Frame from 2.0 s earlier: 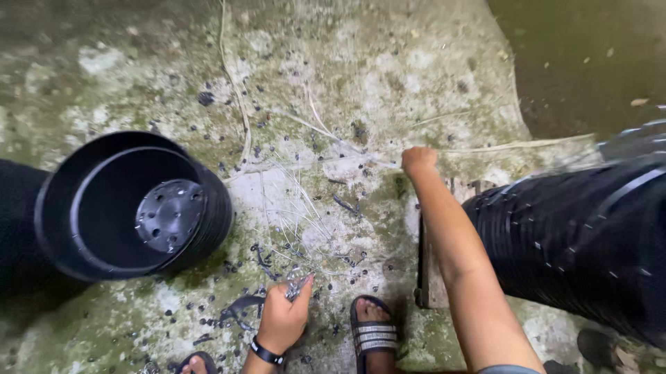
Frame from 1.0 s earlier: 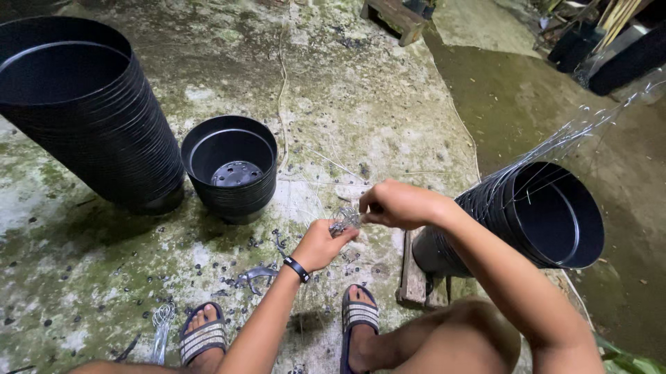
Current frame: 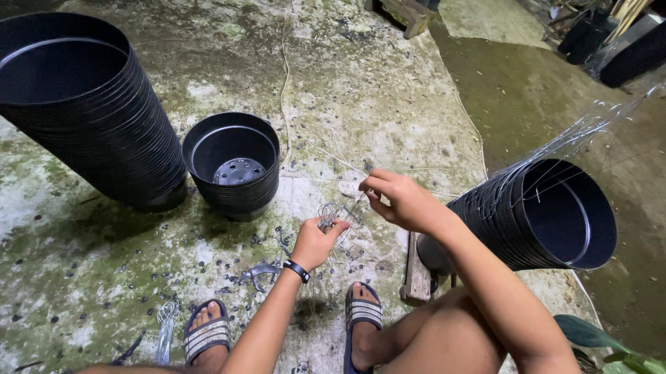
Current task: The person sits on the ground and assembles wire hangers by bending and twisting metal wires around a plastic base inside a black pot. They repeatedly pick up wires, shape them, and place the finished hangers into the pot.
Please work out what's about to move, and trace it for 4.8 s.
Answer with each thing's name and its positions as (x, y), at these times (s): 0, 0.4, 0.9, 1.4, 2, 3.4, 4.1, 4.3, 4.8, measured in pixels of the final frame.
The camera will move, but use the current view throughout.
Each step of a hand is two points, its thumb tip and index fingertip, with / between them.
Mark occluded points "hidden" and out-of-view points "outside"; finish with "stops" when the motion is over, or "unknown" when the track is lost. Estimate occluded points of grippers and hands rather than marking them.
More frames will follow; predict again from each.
thick bundle of hooked wires: (326, 223) (313, 221) (317, 215) (309, 212) (308, 214) hidden (329, 237) (332, 239) (336, 243)
left hand: (345, 226)/(344, 229) (333, 218)/(329, 218) (317, 214)/(324, 217) (310, 215)/(315, 217) (313, 213)/(317, 213) (349, 243)/(348, 241) (335, 242)/(330, 241) (341, 245)/(336, 233) (346, 249)/(343, 254)
right hand: (370, 200)/(363, 191) (374, 198)/(370, 193) (348, 238)/(345, 235) (358, 235)/(352, 232) (347, 231)/(341, 227) (319, 226)/(317, 216) (337, 246)/(343, 233) (343, 245)/(342, 237) (353, 238)/(347, 231)

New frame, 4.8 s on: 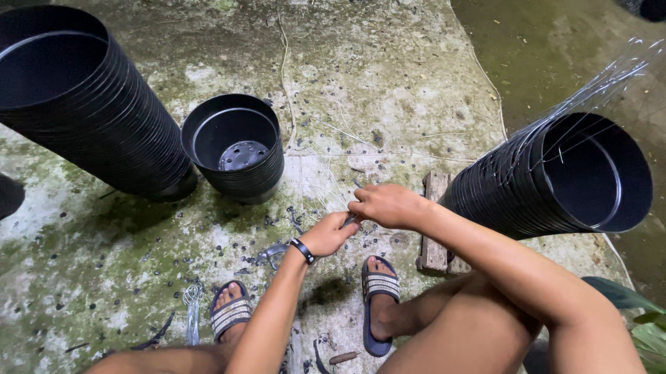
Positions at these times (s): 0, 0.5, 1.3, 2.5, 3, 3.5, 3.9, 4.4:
thick bundle of hooked wires: (348, 221) (320, 186) (230, 177) (161, 201) (169, 199) (161, 195) (172, 196) (226, 247)
left hand: (358, 227)/(356, 232) (329, 178)/(330, 199) (191, 84)/(205, 110) (51, 107)/(95, 137) (75, 98)/(107, 125) (73, 100)/(104, 127) (91, 112)/(119, 137) (146, 128)/(180, 163)
right hand: (365, 216)/(358, 209) (347, 210)/(335, 179) (255, 190)/(264, 221) (238, 241)/(251, 256) (235, 263)/(242, 280) (229, 252)/(239, 269) (244, 240)/(251, 258) (303, 329)/(304, 342)

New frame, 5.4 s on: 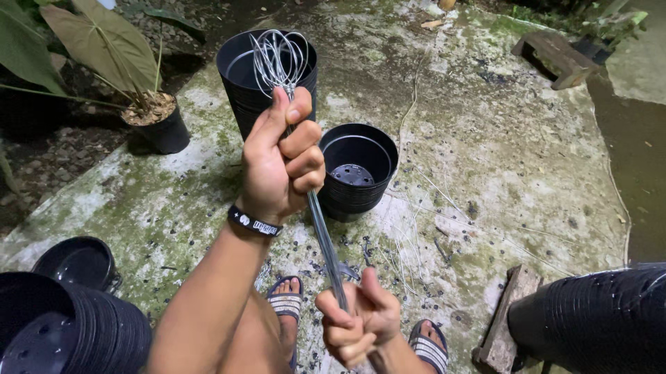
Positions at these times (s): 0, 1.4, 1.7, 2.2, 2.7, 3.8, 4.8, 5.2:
thick bundle of hooked wires: (313, 203) (301, 179) (291, 180) (305, 190) (330, 220) (322, 181) (352, 190) (342, 188)
left hand: (272, 88)/(291, 120) (269, 95)/(272, 126) (268, 101)/(271, 122) (282, 111)/(284, 133) (304, 186)/(303, 200) (328, 187)/(324, 198) (370, 198)/(370, 198) (362, 193)/(356, 198)
right hand: (369, 266)/(354, 322) (311, 266)/(314, 291) (309, 240)/(313, 266) (317, 265)/(322, 295) (345, 270)/(342, 272) (453, 199)/(452, 200) (373, 187)/(372, 185) (382, 181)/(382, 185)

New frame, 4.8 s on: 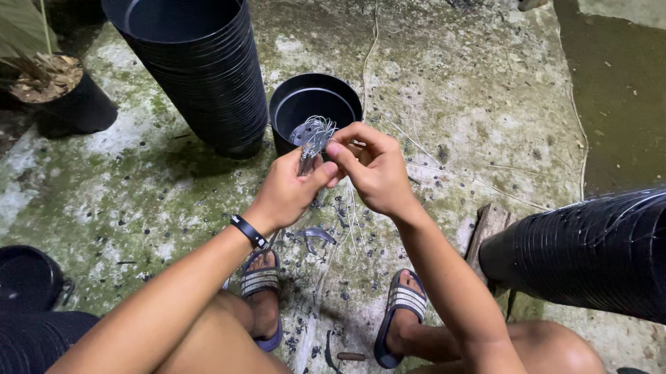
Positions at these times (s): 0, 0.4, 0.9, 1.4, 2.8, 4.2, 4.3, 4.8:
thick bundle of hooked wires: (308, 158) (299, 154) (241, 185) (184, 258) (214, 233) stops
thin bundle of hooked wires: hidden hidden hidden hidden (398, 190) (345, 185) (347, 188) (347, 164)
left hand: (332, 165)/(332, 163) (322, 157)/(316, 163) (258, 167)/(255, 171) (188, 262)/(180, 256) (397, 192)/(405, 190) (354, 186)/(344, 188) (355, 189)/(344, 191) (355, 166)/(345, 177)
right hand: (333, 151)/(332, 148) (344, 142)/(344, 147) (429, 139)/(429, 151) (372, 215)/(372, 216) (423, 189)/(419, 192) (408, 222)/(419, 213) (410, 221)/(418, 213) (446, 181)/(448, 171)

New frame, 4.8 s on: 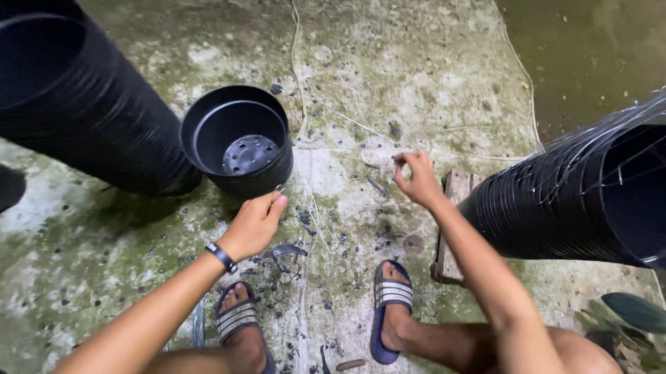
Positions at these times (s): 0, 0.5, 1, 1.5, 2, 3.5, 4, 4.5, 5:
thin bundle of hooked wires: (276, 195) (278, 199) (252, 196) (245, 205) (245, 190) (240, 164) (297, 166) (308, 189) (298, 185)
single metal wire: (361, 126) (361, 126) (361, 126) (361, 126) (361, 126) (389, 139) (356, 152) (320, 172) hidden
left hand: (285, 196)/(279, 209) (290, 197)/(285, 205) (268, 193)/(259, 206) (261, 200)/(253, 222) (270, 187)/(252, 204) (267, 160)/(245, 179) (339, 187)/(301, 180) (330, 188)/(330, 188) (320, 182)/(314, 182)
right hand: (397, 172)/(396, 162) (317, 224)/(314, 218) (295, 159)/(292, 161) (307, 198)/(301, 188) (305, 182)/(308, 175) (399, 143)/(394, 135) (367, 159)/(363, 157) (324, 193)/(327, 166) (316, 173)/(317, 154)

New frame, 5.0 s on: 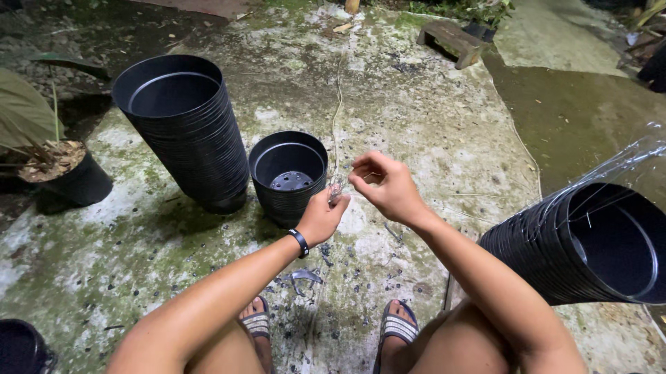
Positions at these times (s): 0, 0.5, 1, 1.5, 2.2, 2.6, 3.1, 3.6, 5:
thin bundle of hooked wires: (333, 197) (334, 196) (336, 195) (317, 203) (284, 217) (284, 258) (259, 235) (242, 191) (231, 207)
left hand: (350, 196)/(345, 198) (353, 218)/(359, 205) (338, 207)/(340, 208) (346, 218)/(348, 216) (259, 130)/(250, 165) (254, 153)/(251, 201) (221, 137)/(216, 183) (205, 113)/(206, 146) (209, 134)/(203, 159)
right hand: (350, 179)/(353, 168) (318, 202)/(315, 196) (334, 205)/(330, 184) (335, 201)/(346, 197) (301, 233)/(312, 261) (315, 308)/(322, 329) (313, 292)/(318, 316) (282, 237)/(290, 254) (283, 271)/(292, 290)

